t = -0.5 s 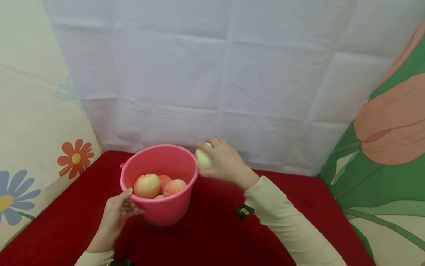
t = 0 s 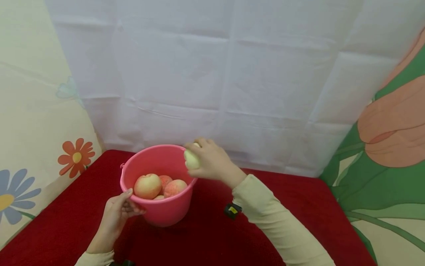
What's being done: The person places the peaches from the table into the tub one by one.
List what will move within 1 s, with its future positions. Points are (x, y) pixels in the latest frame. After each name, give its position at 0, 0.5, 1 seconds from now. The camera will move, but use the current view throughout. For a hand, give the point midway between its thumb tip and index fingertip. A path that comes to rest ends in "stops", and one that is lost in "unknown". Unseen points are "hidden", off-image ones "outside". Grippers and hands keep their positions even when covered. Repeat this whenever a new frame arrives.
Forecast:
pale yellow-green peach: (193, 157) (183, 159) hidden
right hand: (186, 161) (176, 163) unknown

